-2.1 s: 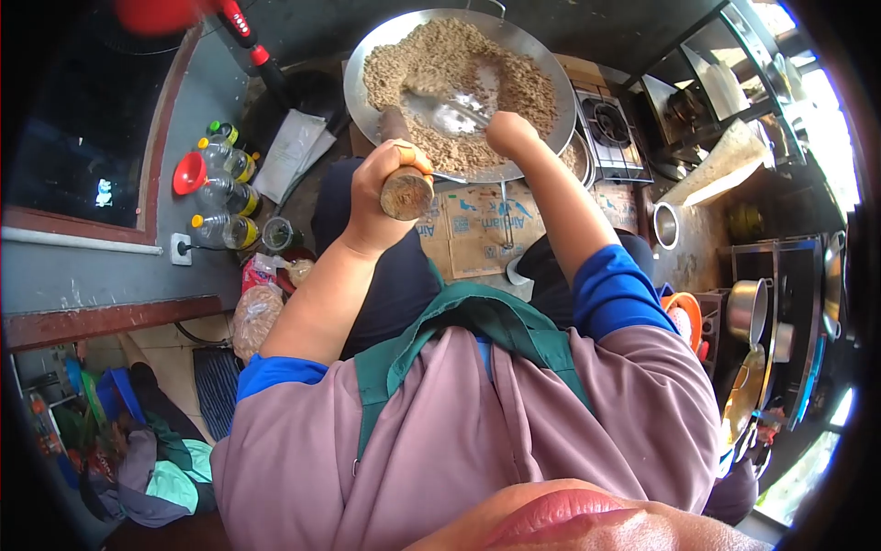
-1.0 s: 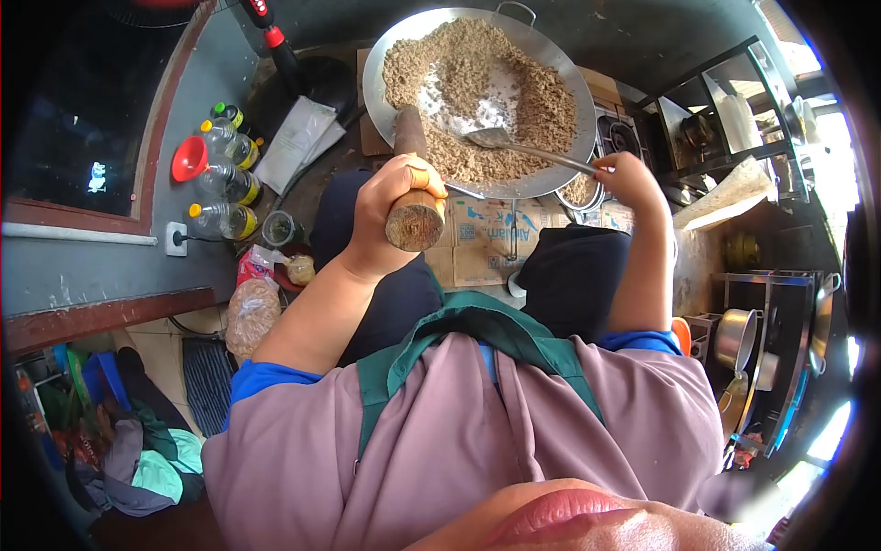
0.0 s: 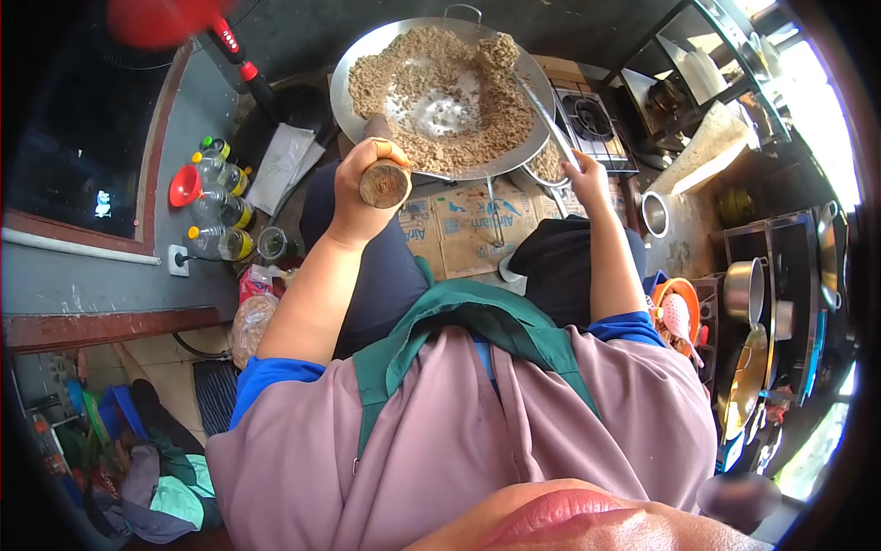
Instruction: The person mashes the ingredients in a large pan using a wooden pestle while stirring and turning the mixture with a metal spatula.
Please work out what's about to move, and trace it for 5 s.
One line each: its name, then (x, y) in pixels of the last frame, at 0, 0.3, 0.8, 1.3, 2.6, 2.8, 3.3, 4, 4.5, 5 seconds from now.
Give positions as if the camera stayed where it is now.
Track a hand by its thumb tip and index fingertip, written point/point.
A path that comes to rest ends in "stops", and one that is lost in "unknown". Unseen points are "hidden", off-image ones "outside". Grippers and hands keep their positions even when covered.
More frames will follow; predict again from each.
wooden pestle: (380, 146) (393, 150) (415, 150) (412, 192) (398, 206) (396, 206) (395, 205) (419, 191) (453, 182) (463, 190)
long metal spatula: (538, 107) (574, 121) (549, 109) (501, 111) (476, 141) (476, 141) (475, 141) (475, 140) (477, 143) (486, 153)
left hand: (405, 173)/(399, 160) (416, 174)/(411, 162) (436, 182)/(430, 169) (442, 241)/(453, 216) (442, 240)/(444, 220) (443, 240)/(444, 220) (442, 239)/(445, 219) (447, 243)/(458, 234) (469, 239)/(479, 232) (491, 235)/(486, 225)
right hand: (564, 164)/(571, 152) (602, 185)/(607, 163) (577, 166)/(583, 155) (535, 149)/(536, 143) (505, 187)/(494, 184) (507, 188)/(496, 185) (504, 189)/(497, 187) (503, 188)/(493, 182) (506, 194)/(495, 182) (519, 201)/(510, 176)

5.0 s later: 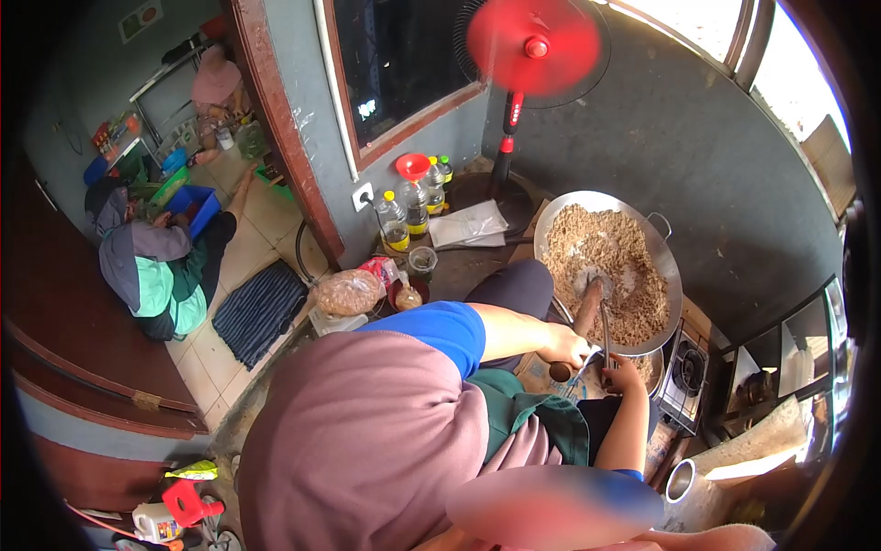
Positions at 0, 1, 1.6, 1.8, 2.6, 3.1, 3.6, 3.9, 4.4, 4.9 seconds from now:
wooden pestle: (582, 322) (578, 326) (578, 321) (577, 319) (578, 315) (581, 317) (604, 323) stops
left hand: (573, 369)/(574, 362) (550, 376)/(568, 376) (551, 376)/(561, 376) (551, 375)/(560, 376) (557, 370)/(565, 370) (557, 363)/(565, 366) (516, 52)/(531, 27) (430, 11)/outside (435, 102)/outside (460, 185)/(495, 28)
right hand: (603, 372)/(609, 353) (634, 395)/(633, 390) (547, 409)/(555, 401) (541, 408)/(549, 401) (548, 406)/(559, 400) (538, 419)/(554, 411) (735, 543)/(803, 439) outside outside outside

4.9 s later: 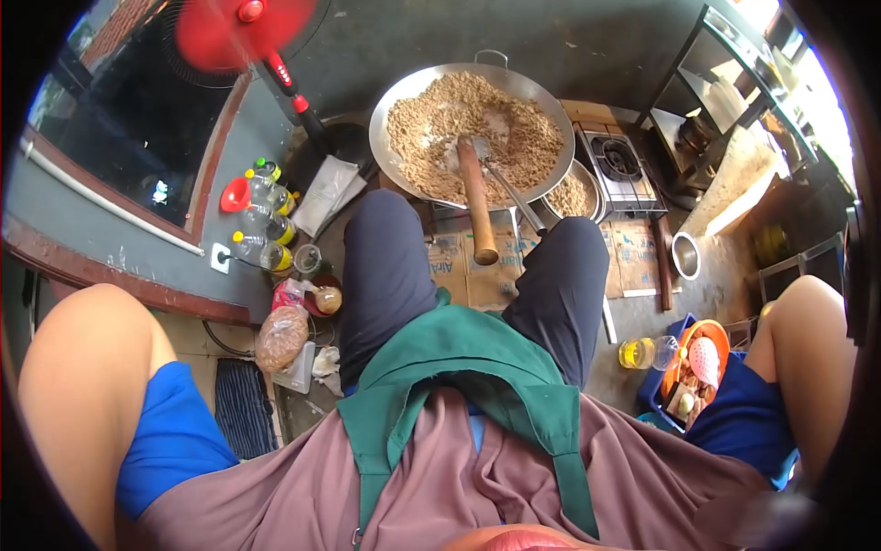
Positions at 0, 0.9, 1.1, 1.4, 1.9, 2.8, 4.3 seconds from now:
wooden pestle: (476, 197) (478, 193) (480, 192) (477, 119) (432, 69) (454, 67) (444, 82)
long metal spatula: (509, 189) (502, 185) (506, 181) (521, 181) (527, 178) stops
right hand: outside (515, 231)/(518, 199) (521, 199)/(517, 187) (561, 210)/(559, 198) (575, 209)/(577, 204) stops

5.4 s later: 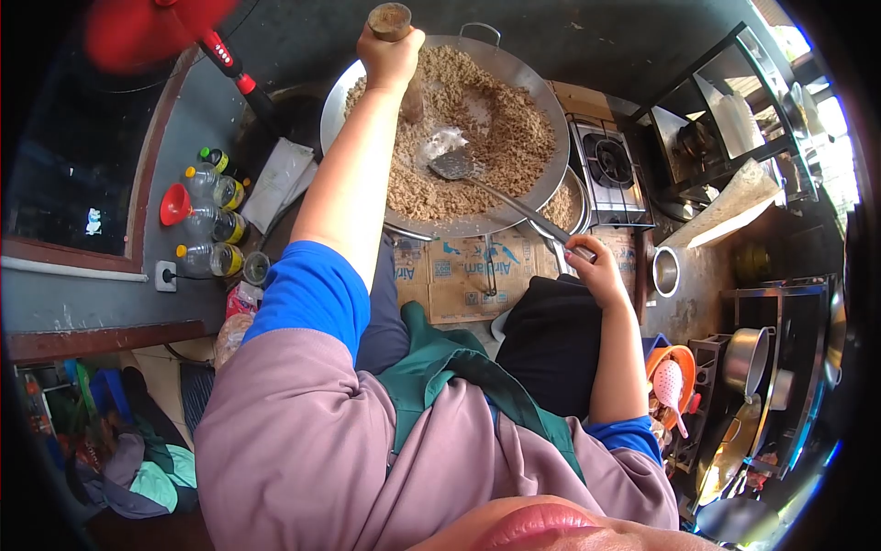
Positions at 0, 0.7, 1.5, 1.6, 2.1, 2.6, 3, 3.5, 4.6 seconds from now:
wooden pestle: (405, 79) (404, 84) (400, 99) (403, 90) (414, 90) (425, 98) (425, 95) (421, 85) (409, 87)
long metal spatula: (509, 201) (510, 202) (509, 203) (508, 202) (525, 199) stops
left hand: (409, 28)/(403, 30) (416, 31)/(409, 27) (405, 9)/(390, 14) (407, 3)/(392, 13) (411, 16)/(401, 26) (423, 27)/(411, 41) (424, 29)/(412, 42) (424, 17)/(405, 33) (414, 15)/(402, 26)
right hand: (566, 257)/(567, 249) (565, 257)/(567, 249) (564, 257)/(565, 247) (564, 255)/(565, 245) (592, 230)/(597, 227) stops

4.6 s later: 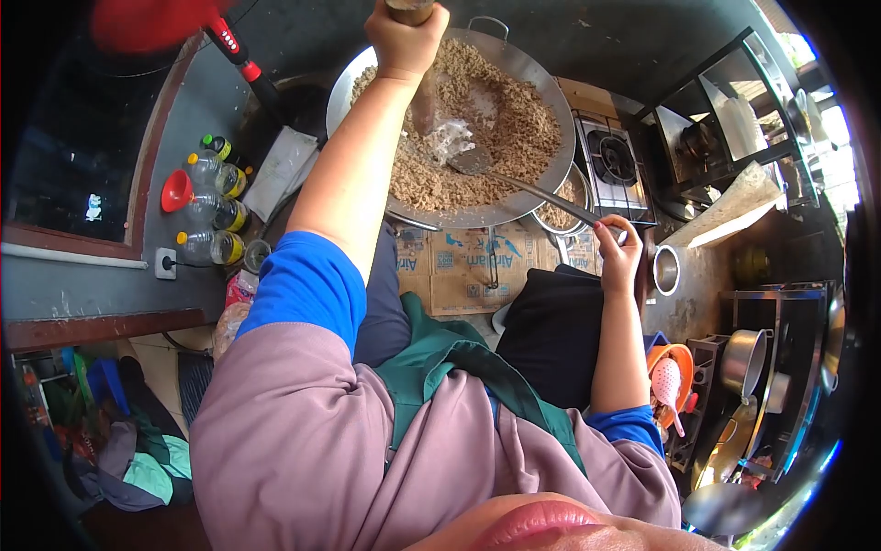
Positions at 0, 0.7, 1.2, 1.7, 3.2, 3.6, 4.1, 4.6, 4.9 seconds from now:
wooden pestle: (420, 76) (459, 102) (497, 197) (497, 197) (497, 197) (497, 197) (497, 197) (489, 195) (474, 187)
left hand: (430, 4)/(417, 14) (516, 97)/(517, 76) (553, 357)/(597, 352) outside outside outside (561, 48)/outside (542, 271)/(554, 248) (526, 263)/(528, 257)

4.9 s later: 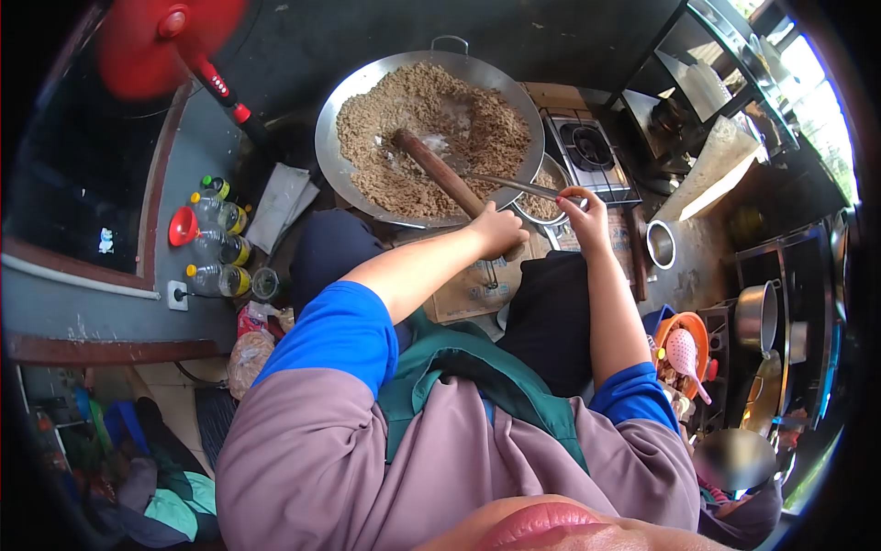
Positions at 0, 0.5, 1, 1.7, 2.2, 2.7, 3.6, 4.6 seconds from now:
wooden pestle: (454, 186) (367, 148) (332, 143) (337, 129) (338, 128) (331, 125) (335, 125) (371, 101)
long metal spatula: (507, 182) (484, 191) (465, 154) (454, 153) (459, 149) (487, 186) (423, 144) (497, 173)
left hand: (513, 246)/(514, 240) (342, 98)/(318, 91) (319, 102)/(300, 103) (325, 98)/(306, 94) (327, 94)/(309, 92) (321, 93)/(306, 87) (329, 92)/(309, 88) (352, 33)/(325, 31)
right hand: (558, 202)/(560, 196) (529, 226)/(532, 213) (533, 186)/(532, 171) (490, 191)/(489, 171) (490, 192)/(489, 169) (561, 216)/(553, 197) (453, 169)/(451, 156) (544, 215)/(539, 207)

